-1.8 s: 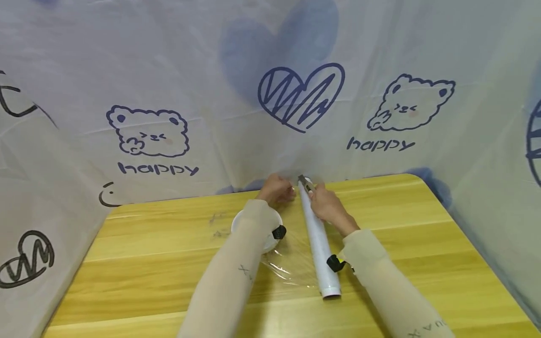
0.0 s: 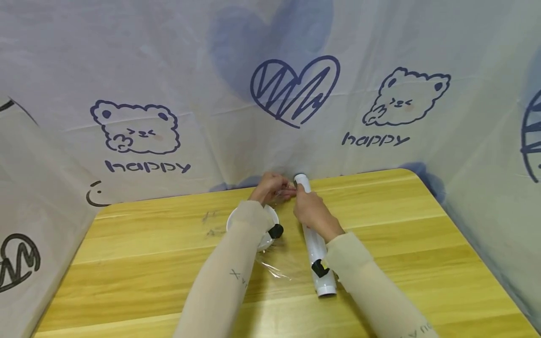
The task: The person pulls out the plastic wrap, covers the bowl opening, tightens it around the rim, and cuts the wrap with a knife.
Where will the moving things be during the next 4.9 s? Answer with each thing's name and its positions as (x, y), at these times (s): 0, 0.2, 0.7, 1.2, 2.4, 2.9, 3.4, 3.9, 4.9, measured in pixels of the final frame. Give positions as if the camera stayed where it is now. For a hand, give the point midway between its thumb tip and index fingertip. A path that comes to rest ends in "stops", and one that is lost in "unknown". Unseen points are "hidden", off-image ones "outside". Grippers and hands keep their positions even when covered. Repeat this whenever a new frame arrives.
utility knife: (297, 188) (296, 190) (297, 194) (297, 198) (298, 212) (300, 222) (303, 235) (305, 249) (311, 274)
right hand: (296, 195) (296, 197) (297, 200) (296, 201) (298, 210) (299, 218) (303, 231) (303, 243) (309, 271)

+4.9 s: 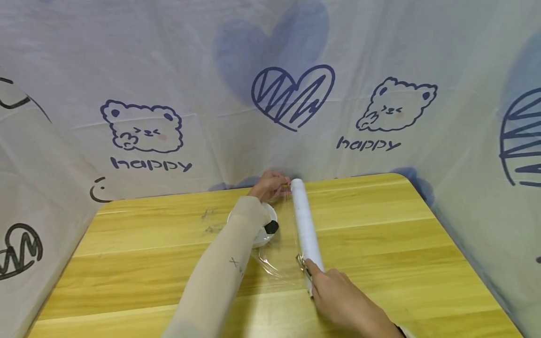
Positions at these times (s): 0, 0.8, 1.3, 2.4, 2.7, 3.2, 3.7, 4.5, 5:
utility knife: (305, 269) (312, 294) (323, 292) (362, 220) (369, 218) (368, 222) (370, 222) (362, 226) (364, 228)
clear plastic wrap sheet: (281, 243) (279, 242) (279, 242) (270, 239) stops
left hand: (287, 182) (285, 182) (282, 182) (241, 203) (236, 223) (240, 226) stops
right hand: (303, 266) (310, 293) (320, 286) (354, 211) (357, 204) (362, 204) (365, 210) (360, 212) (367, 216)

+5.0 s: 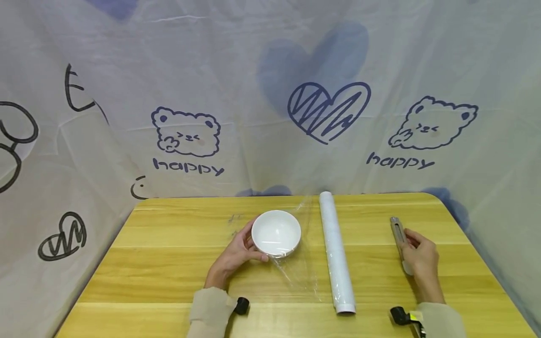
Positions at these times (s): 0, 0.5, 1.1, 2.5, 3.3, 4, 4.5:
roll of plastic wrap: (336, 252) (336, 252) (337, 250) (389, 251) stops
right hand: (394, 232) (359, 216) (309, 245) (303, 282) (297, 272) (288, 261) (285, 256)

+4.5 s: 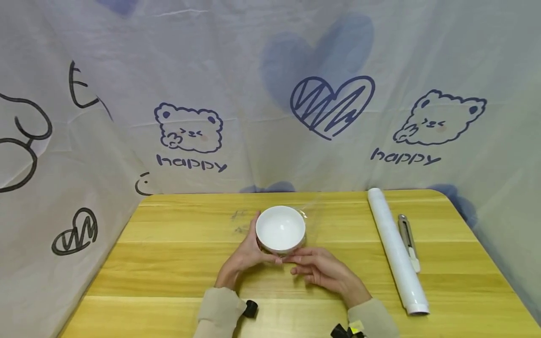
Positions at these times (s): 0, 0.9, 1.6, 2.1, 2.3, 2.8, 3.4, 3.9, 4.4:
clear plastic wrap sheet: (292, 238) (293, 235) (296, 233) (297, 233) (297, 233) (296, 233) (296, 233) (298, 230) (301, 233)
right hand: (288, 252) (315, 230) (310, 231) (311, 234) (310, 233) (304, 238) (292, 248) (324, 224) (313, 229)

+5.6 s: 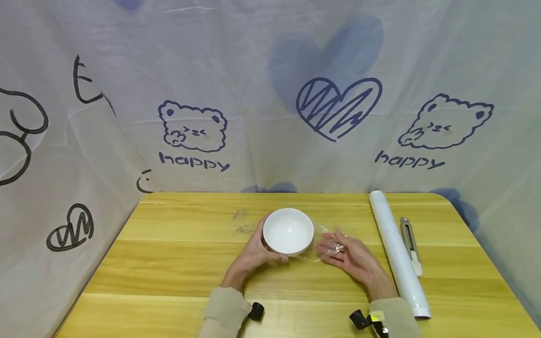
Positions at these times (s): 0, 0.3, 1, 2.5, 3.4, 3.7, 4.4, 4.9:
right hand: (325, 229) (328, 231) (337, 225) (315, 250) (321, 233) (324, 234) (312, 236) (308, 245)

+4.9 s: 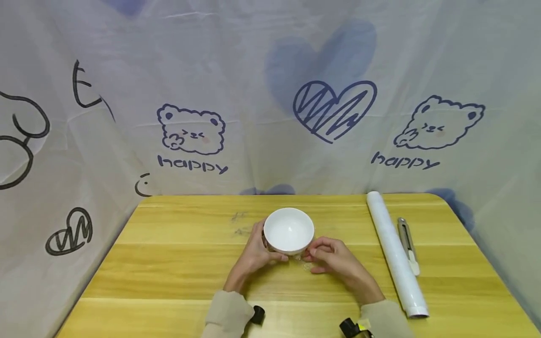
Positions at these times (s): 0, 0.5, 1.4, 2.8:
white bowl: (289, 232) (292, 232) (297, 234) (304, 236)
left hand: (278, 233) (277, 232) (286, 235) (292, 237)
right hand: (306, 245) (303, 251) (313, 237) (319, 243)

